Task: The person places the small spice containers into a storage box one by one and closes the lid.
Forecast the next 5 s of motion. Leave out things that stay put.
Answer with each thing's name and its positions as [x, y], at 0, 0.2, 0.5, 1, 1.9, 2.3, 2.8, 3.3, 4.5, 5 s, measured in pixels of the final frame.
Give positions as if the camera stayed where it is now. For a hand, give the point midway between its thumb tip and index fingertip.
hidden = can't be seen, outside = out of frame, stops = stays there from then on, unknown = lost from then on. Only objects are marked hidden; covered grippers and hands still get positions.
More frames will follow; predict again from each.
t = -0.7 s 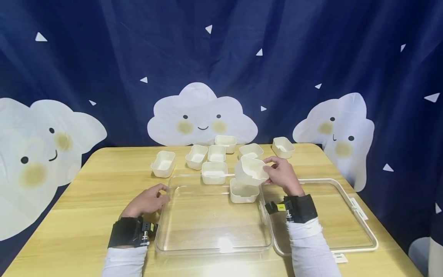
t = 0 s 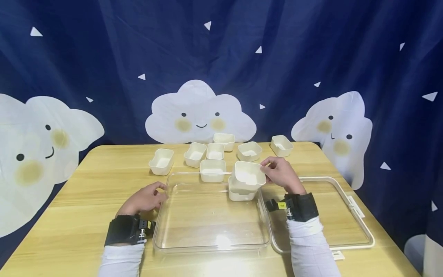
small white spice container: [248, 175] [249, 176] [248, 179] [247, 190] [245, 206] stops
right hand: [260, 168] [261, 170] [261, 173] [258, 182] [257, 196] stops

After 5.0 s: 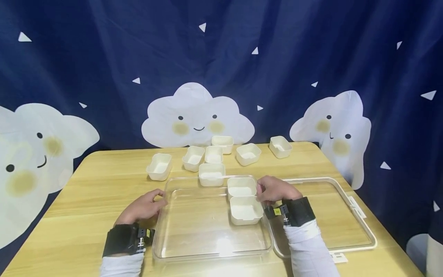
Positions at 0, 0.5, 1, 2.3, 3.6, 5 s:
small white spice container: [280, 146] [280, 146] [280, 146] [280, 147] [276, 145] [269, 144]
left hand: [165, 201] [165, 202] [165, 202] [165, 203] [165, 192] [167, 196]
right hand: [259, 200] [262, 193] [270, 170] [281, 154] [281, 151] [277, 149]

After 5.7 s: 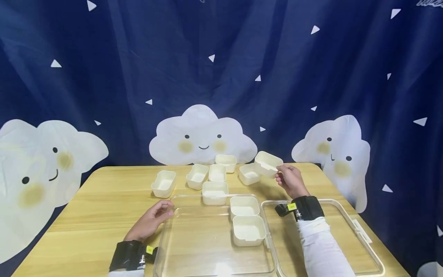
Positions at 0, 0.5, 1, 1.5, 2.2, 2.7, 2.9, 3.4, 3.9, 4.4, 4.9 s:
small white spice container: [268, 164] [269, 167] [269, 174] [265, 177] [263, 179] [262, 183] [262, 185] [260, 196] [256, 209] [254, 219] [254, 225]
right hand: [278, 168] [279, 171] [279, 177] [277, 180] [274, 182] [272, 181] [271, 182] [268, 189] [265, 200] [263, 207] [264, 213]

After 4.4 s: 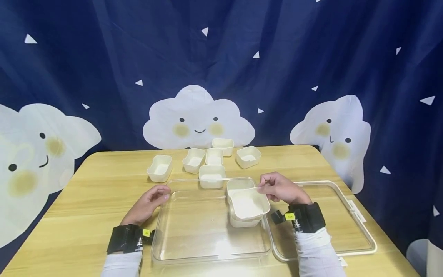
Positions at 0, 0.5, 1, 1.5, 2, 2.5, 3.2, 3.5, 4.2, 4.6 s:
small white spice container: [250, 205] [250, 211] [250, 217] [250, 223] [251, 228] [254, 233] [252, 234] stops
right hand: [260, 193] [261, 198] [262, 205] [261, 212] [263, 215] [265, 219] [264, 221] stops

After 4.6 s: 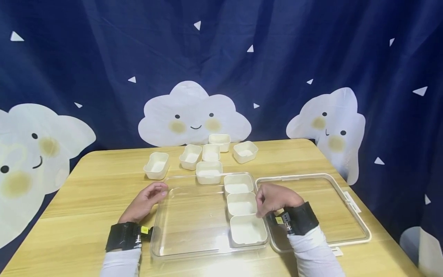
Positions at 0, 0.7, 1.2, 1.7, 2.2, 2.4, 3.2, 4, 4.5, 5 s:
right hand: [261, 217] [255, 195] [260, 175] [267, 158] [262, 150] [261, 147] [256, 152] [259, 150] stops

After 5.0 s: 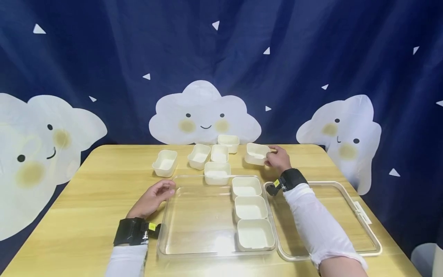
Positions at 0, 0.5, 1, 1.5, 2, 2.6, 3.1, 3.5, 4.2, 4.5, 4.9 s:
small white spice container: [258, 154] [257, 155] [263, 153] [266, 155] [269, 159] [269, 159] [269, 161] [270, 160] [267, 162] [267, 162] [262, 163]
right hand: [269, 151] [270, 149] [275, 149] [278, 152] [283, 157] [284, 158] [283, 159] [283, 158] [280, 159] [280, 159] [275, 160]

